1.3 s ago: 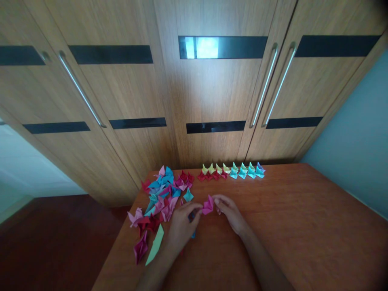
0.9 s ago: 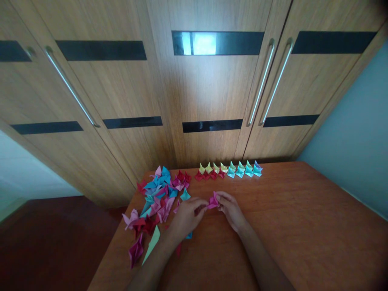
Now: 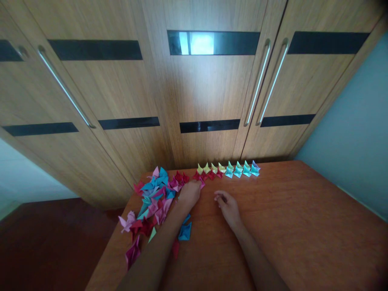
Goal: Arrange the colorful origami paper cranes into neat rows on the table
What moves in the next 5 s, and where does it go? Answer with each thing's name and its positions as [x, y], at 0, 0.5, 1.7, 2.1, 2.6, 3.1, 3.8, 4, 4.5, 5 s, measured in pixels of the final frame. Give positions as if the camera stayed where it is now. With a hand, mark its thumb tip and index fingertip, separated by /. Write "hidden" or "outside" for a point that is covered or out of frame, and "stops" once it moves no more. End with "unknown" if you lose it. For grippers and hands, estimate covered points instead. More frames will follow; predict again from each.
magenta origami crane: [175, 185] [175, 185] [182, 186] [183, 186] [187, 183] [204, 202] [212, 205] [212, 193] [209, 183] [210, 182]
left hand: [199, 186]/[200, 188] [201, 185]/[201, 186] [184, 179]/[183, 175] [185, 180]/[184, 177] [179, 179]/[182, 180] [194, 204]/[198, 205] [207, 212]/[212, 211] [209, 199]/[212, 199] [210, 185]/[211, 187] [210, 184]/[211, 184]
right hand: [218, 197]/[215, 194] [218, 197]/[214, 194] [217, 198]/[213, 196] [217, 197]/[213, 196] [214, 197]/[212, 194] [210, 201]/[207, 199] [216, 196]/[212, 201] [222, 193]/[219, 195] stops

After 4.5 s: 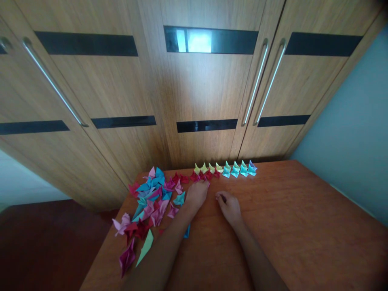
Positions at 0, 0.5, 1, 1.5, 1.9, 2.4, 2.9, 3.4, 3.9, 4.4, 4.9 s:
magenta origami crane: [170, 184] [170, 184] [170, 184] [170, 184] [170, 184] [174, 185] [177, 189] [182, 196] [204, 215] [216, 214] [221, 193]
left hand: [207, 186]/[208, 188] [208, 184]/[208, 184] [177, 193]/[179, 190] [161, 191]/[162, 191] [168, 185]/[170, 184] [175, 180]/[173, 176] [169, 179]/[171, 177] [176, 190]/[181, 186] [197, 213]/[200, 215] [211, 221]/[216, 220] [219, 198]/[221, 198]
right hand: [219, 196]/[215, 197] [219, 196]/[215, 197] [218, 198]/[214, 198] [218, 198]/[214, 199] [218, 198]/[215, 198] [218, 198]/[214, 198] [218, 198]/[214, 198] [213, 201]/[209, 198] [210, 212]/[207, 211] [220, 204]/[218, 198] [234, 196]/[233, 192]

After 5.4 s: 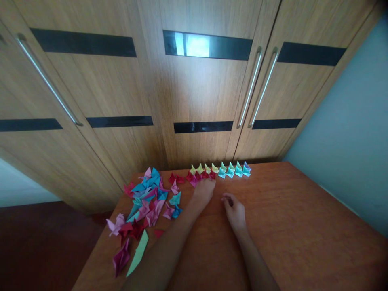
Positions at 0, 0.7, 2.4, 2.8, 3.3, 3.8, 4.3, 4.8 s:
magenta origami crane: [122, 257] [122, 257] [125, 256] [178, 226] [205, 213] [218, 207] [220, 182] [220, 179]
left hand: [215, 190]/[213, 185] [214, 190]/[212, 184] [114, 278]/[119, 268] [167, 233]/[172, 228] [198, 218]/[203, 214] [213, 213]/[217, 211] [221, 188]/[223, 188] [223, 188]/[222, 183]
right hand: [226, 199]/[223, 196] [225, 200]/[222, 197] [216, 207]/[211, 204] [210, 208]/[206, 206] [212, 207]/[210, 211] [223, 198]/[218, 201] stops

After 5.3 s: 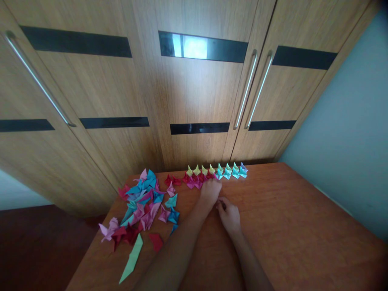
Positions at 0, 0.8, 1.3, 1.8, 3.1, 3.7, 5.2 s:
red origami crane: [178, 181] [178, 181] [178, 181] [178, 181] [174, 185] [217, 188] [223, 182]
left hand: [221, 190]/[218, 184] [192, 202]/[194, 202] [167, 230]/[173, 228] [166, 235]/[175, 232] [166, 234]/[174, 231] [167, 235]/[174, 231] [165, 228]/[172, 223]
right hand: [220, 203]/[215, 202] [219, 202]/[215, 201] [217, 206]/[214, 204] [210, 209]/[206, 208] [179, 192]/[175, 190] [221, 191]/[223, 190] [222, 192]/[225, 191]

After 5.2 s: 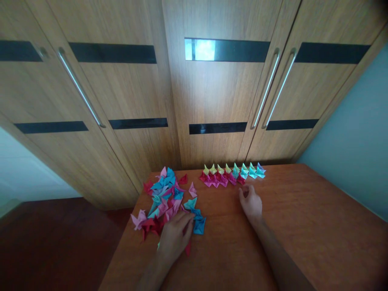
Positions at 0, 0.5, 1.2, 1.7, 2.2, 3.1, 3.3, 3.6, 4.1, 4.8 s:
red origami crane: [184, 180] [185, 179] [206, 193] [216, 218] [244, 186] [250, 179] stops
left hand: [190, 220]/[196, 216] [184, 178]/[182, 176] [198, 195]/[202, 192] [208, 221]/[215, 218] [208, 223]/[216, 217] [210, 226]/[218, 226] [210, 226]/[218, 226] [210, 227]/[219, 227] [169, 221]/[173, 213] [153, 232]/[156, 221]
right hand: [241, 190]/[243, 189] [231, 197]/[230, 200] [231, 196]/[230, 199] [219, 217]/[218, 217] [249, 192]/[248, 191] [253, 184]/[255, 184] [252, 184]/[256, 184] [251, 187]/[254, 189] [238, 197]/[238, 202] [238, 197]/[238, 202]

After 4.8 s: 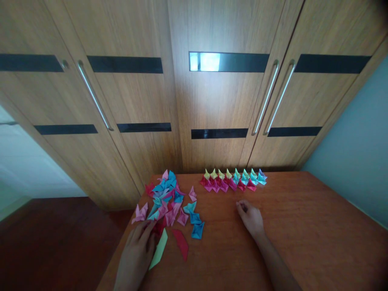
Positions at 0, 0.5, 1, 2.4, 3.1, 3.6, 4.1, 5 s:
red origami crane: [154, 230] [158, 230] [178, 218] [265, 191] [260, 186] stops
left hand: [153, 233]/[156, 223] [153, 233]/[156, 225] [174, 223]/[172, 219] [203, 227]/[209, 226] [202, 227]/[209, 226] [193, 227]/[200, 222] [153, 229]/[157, 222] [157, 230]/[157, 228]
right hand: [238, 203]/[238, 208] [238, 203]/[238, 208] [237, 203]/[236, 207] [269, 194]/[271, 195] [263, 191]/[266, 192] [249, 206]/[251, 210] [248, 210]/[248, 214] [249, 210]/[248, 213]

